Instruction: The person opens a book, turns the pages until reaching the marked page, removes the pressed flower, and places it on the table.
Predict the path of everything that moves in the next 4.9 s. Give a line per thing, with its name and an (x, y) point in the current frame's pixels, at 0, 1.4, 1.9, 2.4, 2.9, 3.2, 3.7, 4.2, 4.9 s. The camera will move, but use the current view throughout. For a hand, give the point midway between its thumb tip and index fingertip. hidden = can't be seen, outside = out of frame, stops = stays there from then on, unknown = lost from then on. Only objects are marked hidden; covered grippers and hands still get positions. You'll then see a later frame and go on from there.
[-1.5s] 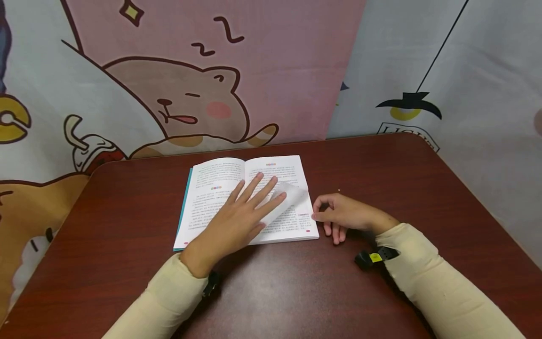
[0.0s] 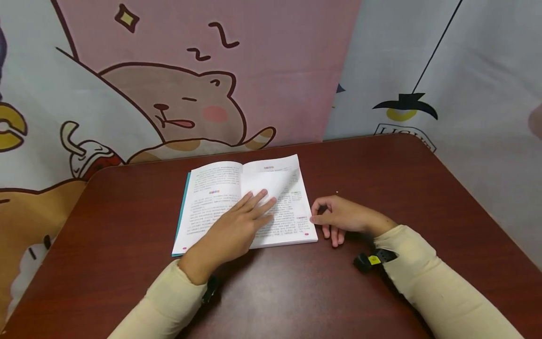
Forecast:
left hand: (270, 222) (262, 217) (259, 215) (259, 216) (266, 219) (272, 224) (274, 227) stops

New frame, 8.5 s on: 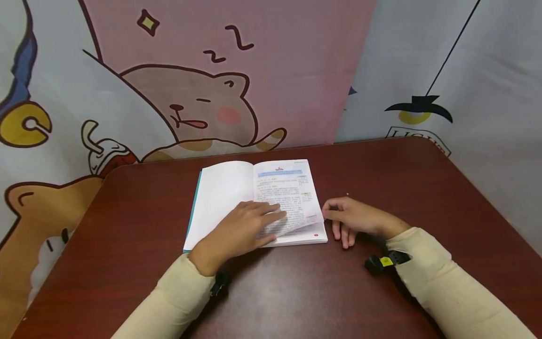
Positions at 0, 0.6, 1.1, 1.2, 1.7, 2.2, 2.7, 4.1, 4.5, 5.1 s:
left hand: (287, 227) (290, 212) (291, 206) (290, 207) (286, 209) (281, 215) (282, 217) (275, 215) (274, 216) (268, 214)

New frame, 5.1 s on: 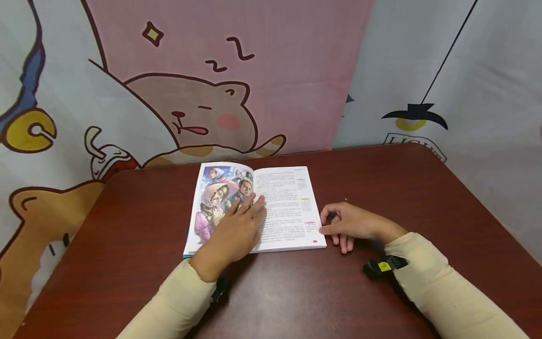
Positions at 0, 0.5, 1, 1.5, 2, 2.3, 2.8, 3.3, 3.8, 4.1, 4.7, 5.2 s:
left hand: (268, 219) (269, 220) (271, 221) (283, 231) (285, 232) unknown

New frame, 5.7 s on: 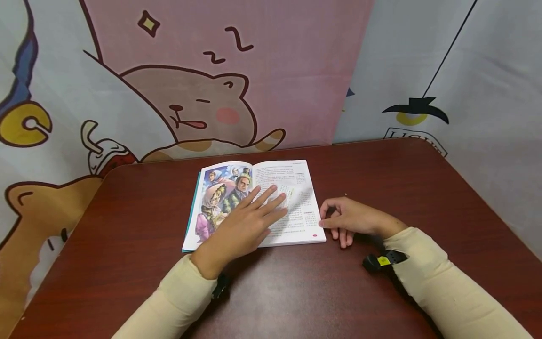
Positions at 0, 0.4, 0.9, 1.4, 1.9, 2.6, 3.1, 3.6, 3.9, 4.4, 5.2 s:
left hand: (283, 220) (280, 220) (275, 221) (272, 216) (278, 221) (281, 221) (277, 219) (281, 225) (286, 230) unknown

